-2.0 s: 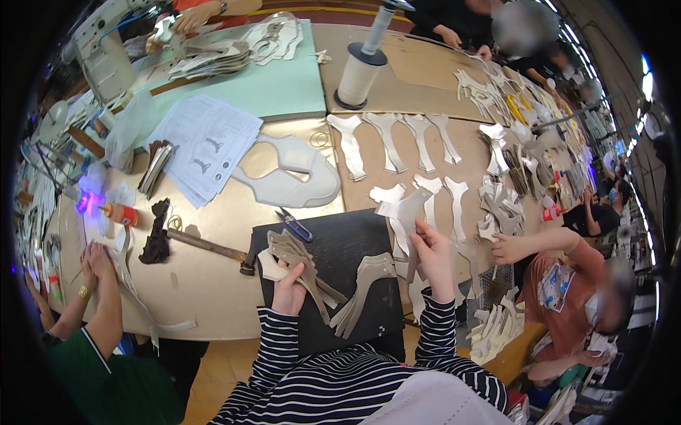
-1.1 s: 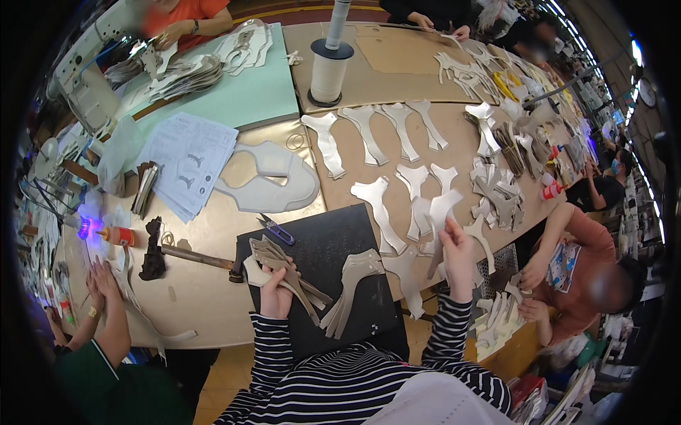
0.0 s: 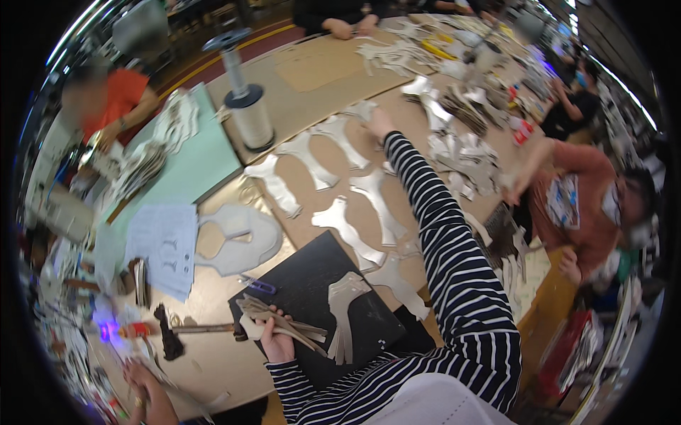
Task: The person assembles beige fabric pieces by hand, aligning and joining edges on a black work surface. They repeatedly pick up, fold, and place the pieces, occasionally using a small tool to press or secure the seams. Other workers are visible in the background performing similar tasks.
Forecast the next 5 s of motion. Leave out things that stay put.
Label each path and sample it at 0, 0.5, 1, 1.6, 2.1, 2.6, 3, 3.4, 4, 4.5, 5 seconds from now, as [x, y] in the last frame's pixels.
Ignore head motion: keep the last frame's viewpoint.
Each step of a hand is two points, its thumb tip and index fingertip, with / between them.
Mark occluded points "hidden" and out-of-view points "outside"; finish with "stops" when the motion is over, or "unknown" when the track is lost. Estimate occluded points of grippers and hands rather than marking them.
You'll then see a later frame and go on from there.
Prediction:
bundle of beige fabric pieces: [270, 321] [272, 316] [342, 349] [339, 344] [286, 336] [315, 334] [337, 341] [342, 347] [320, 351] [277, 349] [285, 356]
beige Y-shaped fabric piece: hidden hidden hidden [381, 361] [403, 317] [366, 326] [363, 315] hidden hidden hidden hidden
beige Y-shaped fabric piece: hidden hidden hidden hidden hidden hidden hidden hidden [337, 348] [366, 321] [346, 306]
left hand: [270, 319]/[260, 307] [268, 309]/[260, 295] [376, 358]/[356, 329] [344, 352]/[344, 334] [314, 340]/[299, 324] [347, 347]/[321, 326] [365, 360]/[340, 333] [370, 366]/[355, 341] [351, 362]/[335, 340] [302, 354]/[280, 335] [316, 366]/[276, 335]
right hand: [360, 125]/[369, 116] [488, 212]/[492, 195] [394, 347]/[389, 338] [384, 356]/[382, 350] [409, 312]/[404, 299] [374, 326]/[368, 309] [373, 330]/[365, 318] [367, 340]/[363, 330] [361, 356]/[362, 355] [369, 309]/[367, 301] [349, 300]/[346, 277]

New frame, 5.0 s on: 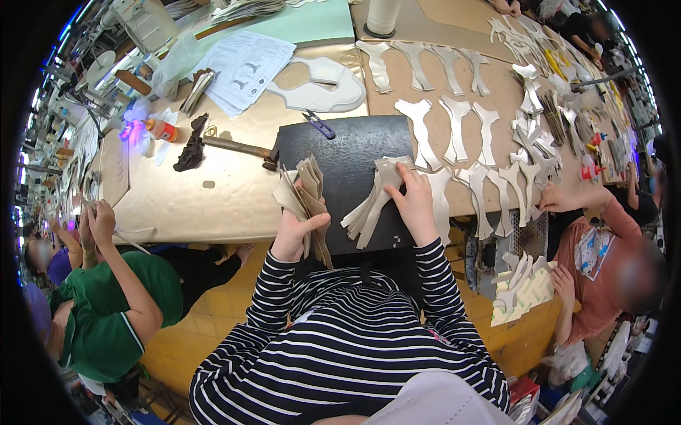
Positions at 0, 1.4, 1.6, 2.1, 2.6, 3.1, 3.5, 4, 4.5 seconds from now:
bundle of beige fabric pieces: [304, 195] [339, 203] [344, 201] [370, 198] [315, 157] [323, 154] stops
beige Y-shaped fabric piece: [384, 189] [390, 173] stops
beige Y-shaped fabric piece: hidden [397, 201] [401, 197] [427, 191] [466, 168] [474, 161] [457, 160] [450, 135] [444, 52]
left hand: [329, 219]/[307, 176] [356, 236]/[353, 190] [359, 236]/[357, 186] [382, 236]/[381, 185] [325, 162]/[326, 142] [334, 161]/[335, 142] [338, 161]/[337, 142] [340, 161]/[340, 143] [333, 163]/[332, 143]
right hand: [388, 189]/[398, 165] [381, 217]/[382, 198] [380, 220]/[382, 204] [415, 219]/[424, 204] [453, 196]/[463, 195] [464, 189]/[474, 194] [458, 188]/[470, 180] [459, 157]/[471, 144] [448, 63]/[451, 63]

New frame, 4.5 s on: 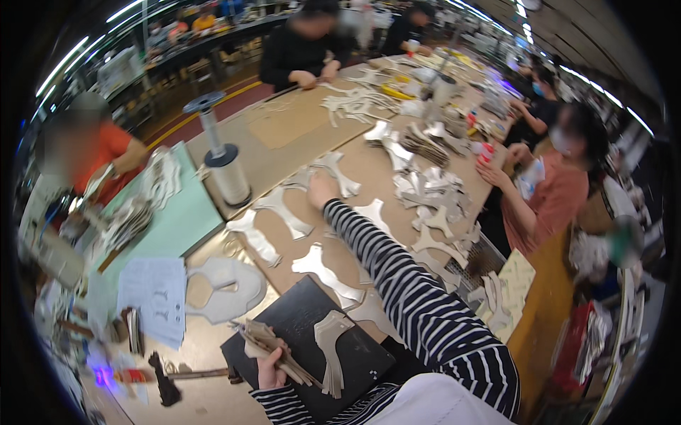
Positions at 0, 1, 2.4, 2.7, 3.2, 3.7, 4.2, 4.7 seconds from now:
bundle of beige fabric pieces: [268, 346] [264, 349] [286, 379] [289, 382] [306, 372] [320, 369] [308, 371] [302, 371]
beige Y-shaped fabric piece: [301, 180] [302, 179] [307, 197] stops
left hand: [280, 349]/[268, 328] [278, 351]/[264, 330] [315, 382]/[294, 366] [323, 387]/[298, 370] [336, 378]/[323, 366] [354, 381]/[320, 358] [326, 376]/[314, 356] [320, 381]/[309, 360]
right hand: [311, 181]/[314, 178] [310, 183]/[310, 185] [362, 319]/[358, 309] [361, 323]/[354, 310] [334, 388]/[323, 375] [339, 372]/[337, 369] [344, 373]/[338, 376] [344, 380]/[334, 365]

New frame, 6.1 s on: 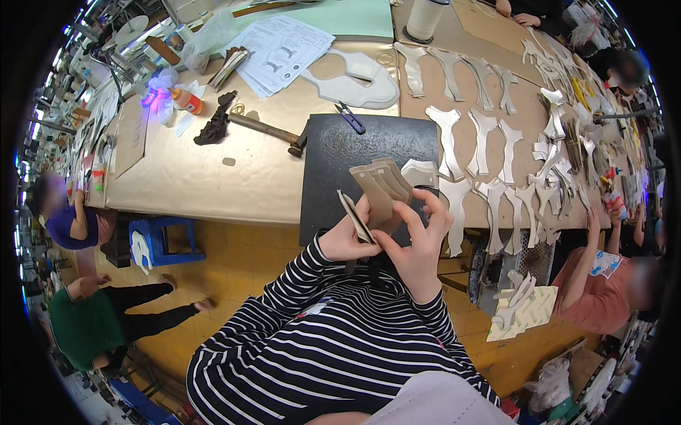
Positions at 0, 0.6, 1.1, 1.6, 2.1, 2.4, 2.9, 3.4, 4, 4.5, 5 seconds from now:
bundle of beige fabric pieces: [378, 199] [379, 211] [351, 210] [324, 184] [347, 182] [345, 188] [327, 171] [333, 165] [334, 167] [331, 167] [326, 164]
beige Y-shaped fabric piece: hidden hidden [387, 188] [406, 191] [400, 197] [406, 202] [464, 206] [472, 199] [455, 169] [465, 177] [475, 188]
left hand: [384, 244]/[393, 191] [388, 246]/[397, 201] [375, 228]/[369, 184] [342, 194]/[338, 187] [369, 207]/[364, 196] [377, 207]/[369, 195] [342, 174]/[341, 164] [357, 173]/[350, 173] [358, 176]/[349, 172] [352, 175]/[343, 169] [348, 172]/[338, 167]
right hand: [384, 231]/[387, 207] [385, 218]/[399, 209] [384, 220]/[385, 214] [419, 188]/[422, 183] [409, 204]/[415, 199] [399, 210]/[412, 192] [442, 210]/[453, 198] [467, 214]/[480, 206] [458, 188]/[471, 167] [463, 198]/[471, 195] [467, 209]/[478, 207]

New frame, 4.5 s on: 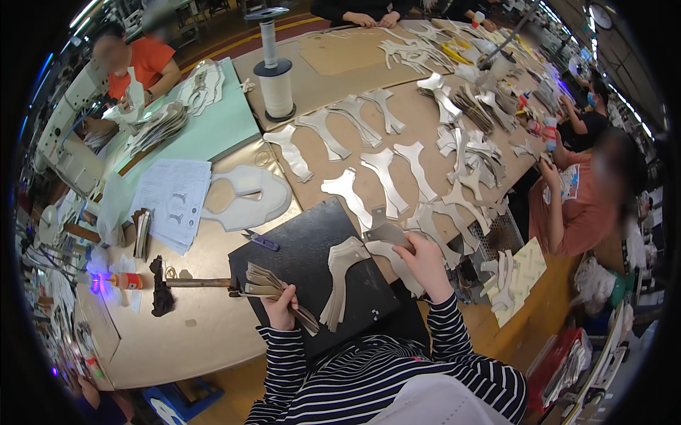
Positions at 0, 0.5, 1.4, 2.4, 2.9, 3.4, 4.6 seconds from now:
bundle of beige fabric pieces: [271, 289] [265, 289] [263, 285] [325, 294] [279, 299] [340, 286] [270, 295]
beige Y-shaped fabric piece: [386, 233] [401, 233] [381, 166] stops
beige Y-shaped fabric piece: hidden hidden hidden hidden [394, 278] [357, 273] hidden
left hand: [292, 285]/[282, 284] [287, 285]/[277, 285] [283, 278]/[277, 277] [353, 307]/[341, 287] [303, 303]/[297, 303] [360, 308]/[346, 281] [296, 302]/[279, 289]
right hand: [397, 248]/[403, 239] [406, 251]/[416, 242] [381, 182]/[391, 173] [353, 293]/[353, 288] [404, 267]/[400, 263] [363, 285]/[361, 270] [361, 288]/[361, 287]

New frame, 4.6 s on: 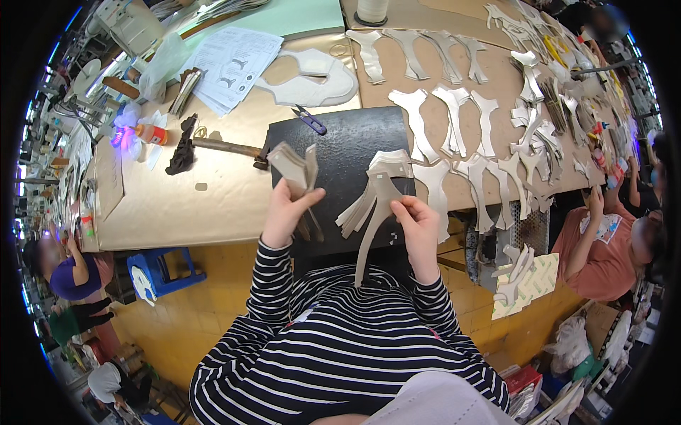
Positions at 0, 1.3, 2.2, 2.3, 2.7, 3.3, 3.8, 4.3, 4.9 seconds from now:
bundle of beige fabric pieces: [297, 175] [313, 199] [325, 190] [310, 182] [291, 185] [284, 184] [289, 182] [293, 180] [284, 185]
beige Y-shaped fabric piece: [383, 202] [383, 167] stops
beige Y-shaped fabric piece: [500, 178] [500, 178] [500, 178] [500, 178] [500, 178] [500, 178] [498, 173] [500, 173] [370, 74]
left hand: [321, 191]/[309, 175] [346, 203]/[324, 209] [332, 182]/[309, 194] [317, 175]/[296, 188] [295, 175]/[278, 188] [284, 174]/[269, 187] [291, 172]/[275, 184] [292, 175]/[275, 188] [291, 182]/[272, 196]
right hand: [393, 203]/[392, 204] [357, 208]/[359, 181] [435, 189]/[444, 179] [495, 175]/[499, 168] [506, 176]/[525, 167] [514, 172]/[529, 168] [488, 184]/[499, 176] [491, 184]/[501, 180] [375, 75]/[372, 76]

